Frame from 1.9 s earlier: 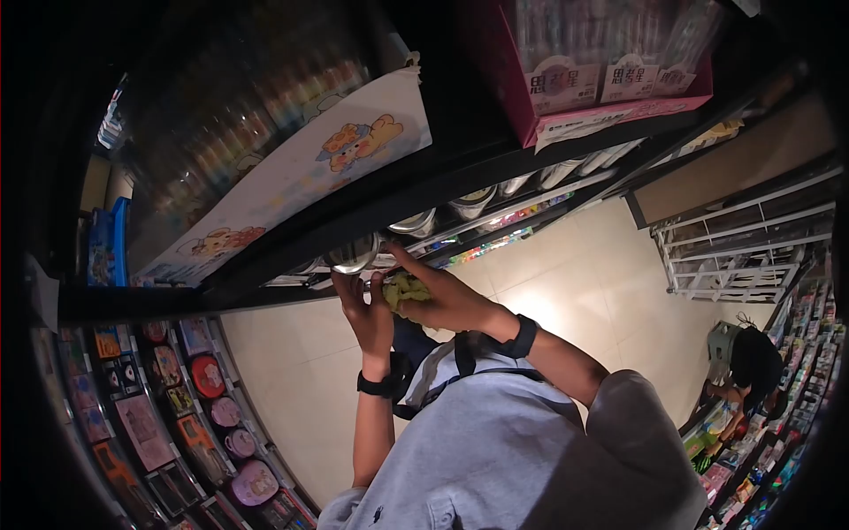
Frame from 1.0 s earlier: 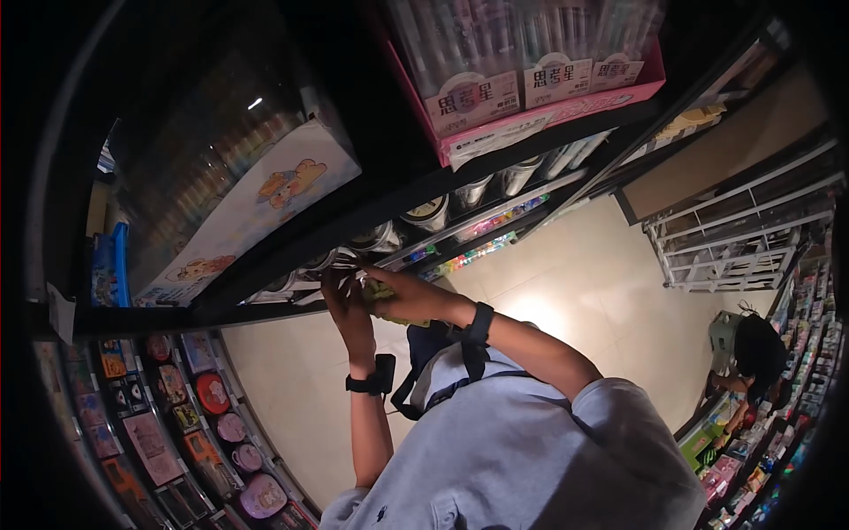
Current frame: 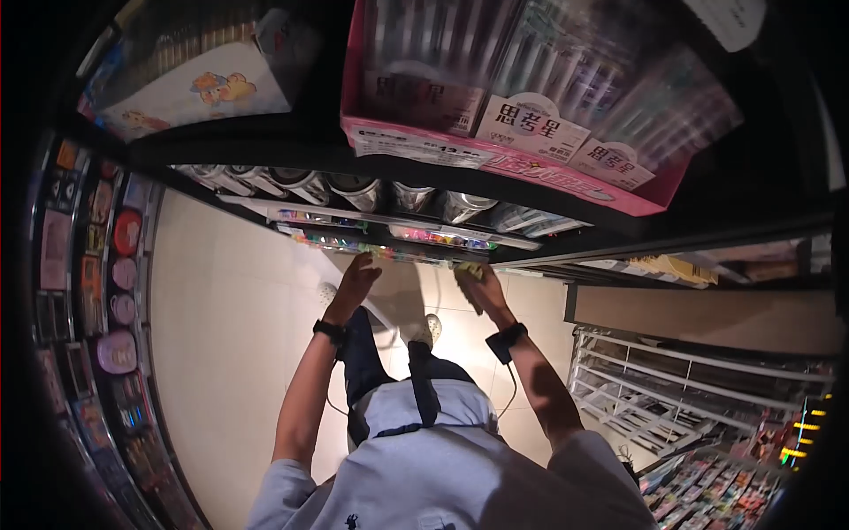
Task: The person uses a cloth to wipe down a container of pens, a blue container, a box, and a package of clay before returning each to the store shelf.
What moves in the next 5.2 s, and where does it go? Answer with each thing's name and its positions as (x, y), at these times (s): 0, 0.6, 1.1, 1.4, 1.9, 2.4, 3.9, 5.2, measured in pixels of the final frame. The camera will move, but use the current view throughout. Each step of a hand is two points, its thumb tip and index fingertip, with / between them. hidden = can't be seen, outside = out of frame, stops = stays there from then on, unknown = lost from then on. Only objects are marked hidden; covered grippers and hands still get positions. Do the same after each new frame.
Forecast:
green cloth: (467, 280) (481, 279) (456, 352) (391, 328) (257, 321) (339, 328) (273, 375) (248, 394)
clear package of multicolored clay: (414, 257) (438, 250) (388, 298) (340, 289) (311, 286) (352, 280) (311, 316) (291, 342)
left hand: (379, 273)/(370, 256) (397, 245)/(382, 231) (301, 297)/(293, 273) (264, 302)/(245, 266) (235, 315)/(219, 271) (267, 322)/(241, 268) (222, 386)/(202, 321) (188, 400)/(172, 353)
right hand: (457, 274)/(459, 272) (478, 273)/(486, 260) (450, 343)/(460, 334) (401, 336)/(411, 324) (274, 368)/(270, 327) (341, 342)/(323, 266) (268, 391)/(256, 315) (251, 396)/(221, 339)

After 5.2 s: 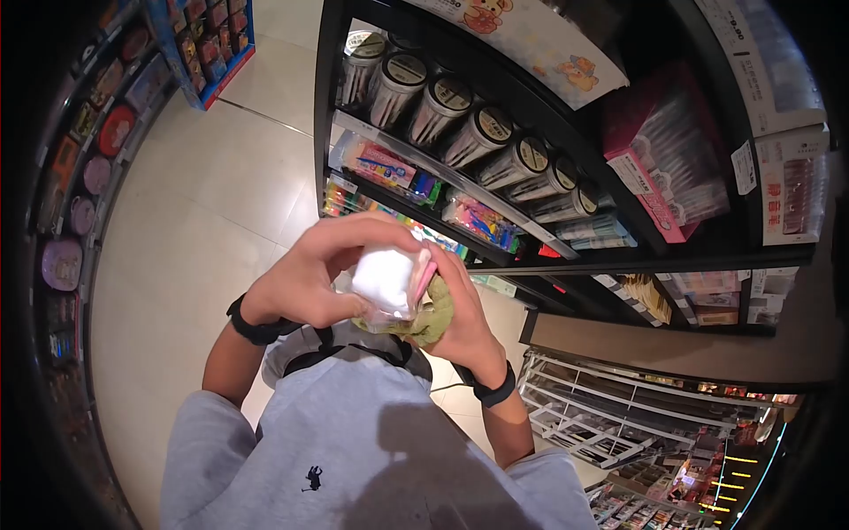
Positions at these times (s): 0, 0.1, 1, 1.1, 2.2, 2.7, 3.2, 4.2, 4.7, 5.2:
green cloth: (424, 315) (431, 318) (463, 321) (476, 318) (473, 309) (459, 292) (494, 302) (498, 274) (477, 290) (439, 284)
clear package of multicolored clay: (393, 282) (374, 260) (433, 273) (441, 269) (380, 236) (421, 254) (426, 228) (413, 213) (429, 221) (358, 203)
left hand: (368, 313)/(403, 237) (341, 300)/(364, 208) (416, 306)/(441, 228) (423, 305)/(444, 221) (342, 258)/(341, 186) (420, 294)/(426, 232) (381, 241)/(380, 180) (387, 231)/(385, 170) (412, 239)/(411, 185) (320, 215)/(327, 158)
right hand: (403, 323)/(427, 245) (400, 322)/(440, 241) (436, 337)/(460, 260) (449, 337)/(473, 262) (451, 318)/(468, 259) (431, 303)/(451, 224) (475, 307)/(498, 265) (532, 279)/(485, 249) (470, 298)/(486, 242) (417, 301)/(444, 241)

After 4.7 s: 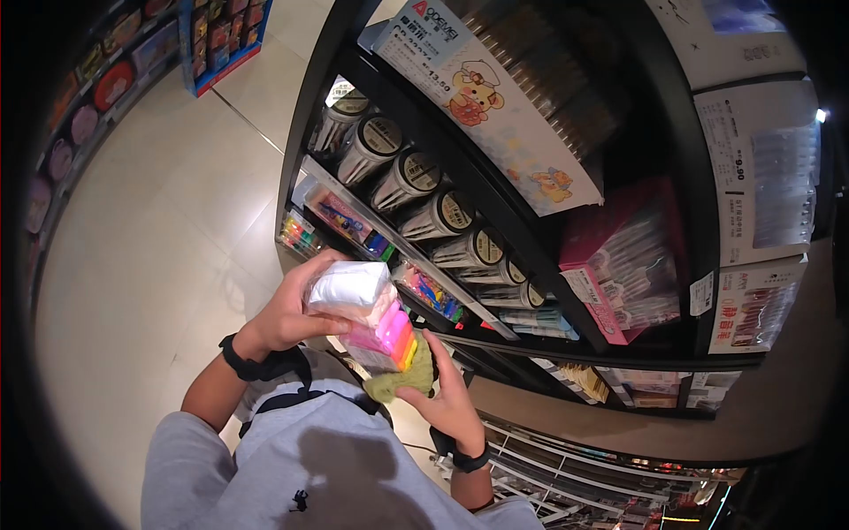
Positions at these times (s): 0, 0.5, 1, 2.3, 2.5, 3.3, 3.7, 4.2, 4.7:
green cloth: (406, 378) (371, 364) (375, 364) (383, 368) (407, 373) (371, 368) (399, 368) (368, 356) (373, 359)
clear package of multicolored clay: (367, 315) (301, 286) (342, 307) (326, 288) (336, 303) (329, 305) (371, 311) (369, 317) (337, 293)
left hand: (348, 332)/(357, 273) (263, 293)/(281, 228) (328, 329)/(331, 269) (305, 313)/(312, 248) (317, 331)/(326, 278) (321, 359)/(343, 280) (365, 360)/(382, 299) (347, 350)/(365, 314) (328, 336)/(329, 250)
right hand: (398, 385)/(423, 332) (347, 375)/(382, 323) (355, 371)/(394, 314) (365, 376)/(391, 329) (393, 375)/(404, 336) (353, 381)/(368, 324) (376, 379)/(402, 320) (356, 367)/(389, 292) (347, 375)/(389, 308)

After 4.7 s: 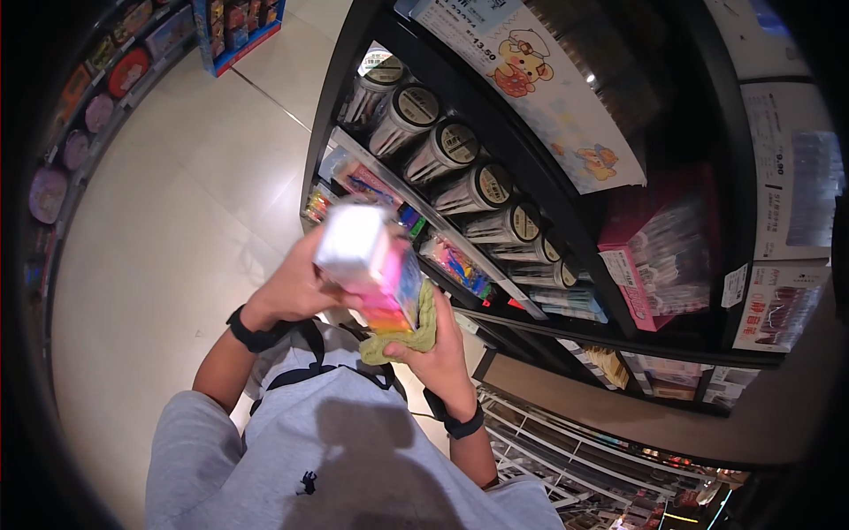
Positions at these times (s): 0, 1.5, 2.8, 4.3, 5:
green cloth: (406, 337) (409, 341) (397, 348) (434, 326) (460, 363)
clear package of multicolored clay: (373, 268) (399, 273) (328, 279) (392, 270) (406, 269)
left hand: (362, 313)/(364, 222) (384, 320)/(407, 257) (321, 304)/(327, 257) (379, 327)/(411, 261) (398, 313)/(402, 245)
right hand: (378, 353)/(423, 283) (399, 340)/(425, 292) (400, 333)/(395, 312) (438, 319)/(439, 273) (467, 350)/(459, 315)

